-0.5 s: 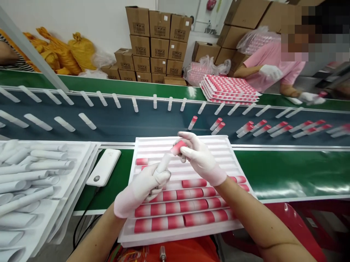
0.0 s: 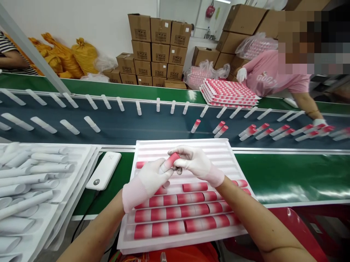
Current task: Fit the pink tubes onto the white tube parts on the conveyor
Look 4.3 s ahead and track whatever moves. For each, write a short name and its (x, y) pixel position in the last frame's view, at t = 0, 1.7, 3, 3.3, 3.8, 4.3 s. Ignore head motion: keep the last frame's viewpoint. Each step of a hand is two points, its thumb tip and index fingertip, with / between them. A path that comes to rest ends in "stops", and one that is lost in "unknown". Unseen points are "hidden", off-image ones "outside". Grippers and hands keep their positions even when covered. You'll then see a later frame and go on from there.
white tube part: (165, 167) (200, 130) stops
pink tube: (173, 159) (203, 124) stops
white tube part: (92, 124) (112, 117) (133, 180) (130, 159) (186, 130) (191, 127)
pink tube: hidden (146, 167) hidden (134, 151) (190, 122) (195, 119)
left hand: (173, 169)/(172, 171) (121, 127)/(120, 126) (168, 172)/(168, 175) (137, 163)/(143, 152) unknown
right hand: (173, 162)/(169, 154) (168, 179)/(161, 165) (166, 161)/(162, 150) (165, 143)/(168, 137) (189, 124)/(189, 120) (186, 142)/(183, 132)

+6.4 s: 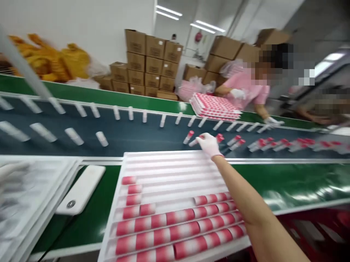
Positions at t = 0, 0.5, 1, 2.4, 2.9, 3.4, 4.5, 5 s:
white tube part: hidden hidden (147, 172) hidden (187, 142) (197, 142) stops
pink tube: (200, 200) (200, 200) (203, 186) hidden (191, 135) (201, 136) stops
white tube part: hidden hidden hidden hidden hidden hidden (170, 159) (198, 145)
pink tube: (213, 198) (213, 198) (213, 198) (213, 198) (213, 198) (212, 192) (185, 155) (203, 140)
white tube part: hidden hidden (121, 141) (121, 141) (121, 141) (121, 141) (121, 141) (139, 137)
right hand: (198, 135)/(200, 136) (195, 145)/(197, 140) (200, 190)/(193, 186) unknown

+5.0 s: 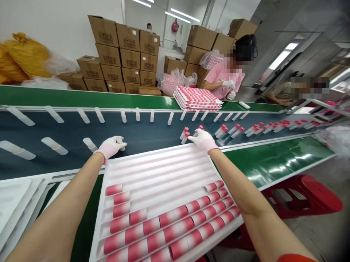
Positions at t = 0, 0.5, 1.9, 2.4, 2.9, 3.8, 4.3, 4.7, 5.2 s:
white tube part: (120, 141) (121, 159) (159, 132) (178, 139) stops
pink tube: (211, 187) (210, 190) (167, 126) (181, 133) stops
white tube part: (90, 144) (90, 144) (90, 144) (107, 140) (163, 180) (155, 187) (181, 139) (192, 143) (192, 143)
pink tube: (219, 184) (219, 184) (219, 184) (219, 184) (215, 179) (162, 171) (184, 133) (196, 136) (196, 136)
white tube part: (55, 146) (55, 146) (55, 146) (55, 146) (55, 146) (55, 146) (78, 145) (96, 144) (145, 169)
left hand: (128, 145)/(125, 143) (121, 152)/(120, 156) (122, 151)/(101, 132) (113, 142)/(109, 142) (158, 175)/(157, 171) (163, 177)/(160, 181) unknown
right hand: (189, 138)/(193, 135) (216, 192)/(210, 194) (166, 131)/(165, 131) (207, 151)/(210, 148) (209, 178)/(211, 182) (157, 171)/(154, 161) (182, 132)/(185, 130) (220, 187)/(228, 193) (217, 166)/(213, 159)

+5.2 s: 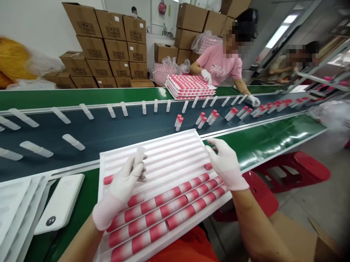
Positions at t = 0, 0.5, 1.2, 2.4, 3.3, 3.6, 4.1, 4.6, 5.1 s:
white tube part: (139, 157) (150, 164) (145, 169) (162, 122) stops
pink tube: (208, 167) (209, 161) (154, 157) (164, 115) stops
white tube part: (73, 142) (73, 142) (73, 142) (101, 141) (145, 165) (145, 168) (169, 125) stops
pink tube: hidden hidden hidden (194, 182) (158, 152) (153, 158) (172, 118) stops
white tube part: (36, 148) (36, 148) (36, 148) (36, 148) (36, 148) (36, 148) (36, 148) (36, 148) (96, 127)
pink tube: hidden hidden hidden hidden hidden hidden (203, 176) (203, 176) (208, 161)
left hand: (145, 161)/(146, 158) (151, 167)/(155, 165) (154, 170)/(150, 174) (103, 141)/(104, 141) (155, 169)/(157, 156) (156, 170)/(158, 172) (97, 133)/(73, 124) (94, 140)/(85, 138) (106, 135)/(105, 133)
right hand: (206, 147)/(203, 141) (210, 164)/(199, 153) (156, 160)/(153, 153) (199, 191)/(190, 185) (161, 154)/(155, 145) (155, 166)/(149, 156) (172, 120)/(173, 122) (201, 167)/(192, 160) (204, 163)/(202, 156)

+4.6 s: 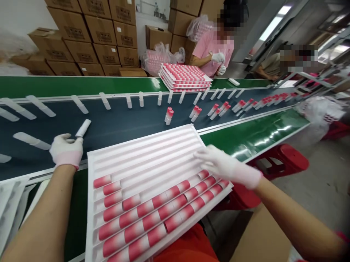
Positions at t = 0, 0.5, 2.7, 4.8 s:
white tube part: (83, 129) (94, 127) (160, 121) (160, 121)
pink tube: (203, 175) (209, 159) (161, 114) (161, 114)
white tube part: (32, 140) (32, 140) (66, 129) (166, 125)
pink tube: hidden (186, 186) (187, 187) (168, 117)
left hand: (83, 137)/(72, 135) (97, 132)/(95, 129) (78, 132)/(74, 128) unknown
right hand: (201, 165)/(192, 158) (205, 161)/(202, 154) (192, 197)/(186, 194) (109, 187)/(106, 182)

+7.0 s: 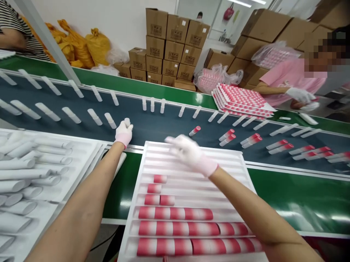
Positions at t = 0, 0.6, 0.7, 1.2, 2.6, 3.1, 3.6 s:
white tube part: (127, 124) (165, 159) (164, 162) (172, 134) (199, 134) stops
pink tube: (160, 178) (176, 142) (176, 146) (177, 127) (204, 127) stops
white tube part: (110, 120) (110, 120) (110, 120) (110, 120) (110, 120) (140, 121) (174, 162)
pink tube: (154, 188) (154, 188) (154, 188) (154, 188) (154, 188) (167, 165) (177, 146)
left hand: (134, 126)/(130, 123) (166, 161)/(170, 152) (166, 161)/(170, 152) (173, 136)/(171, 139) unknown
right hand: (173, 148)/(169, 141) (177, 143)/(173, 130) (175, 149)/(171, 135) (201, 134)/(193, 129) (196, 155)/(187, 148) (165, 166)/(159, 159) (177, 151)/(173, 142)

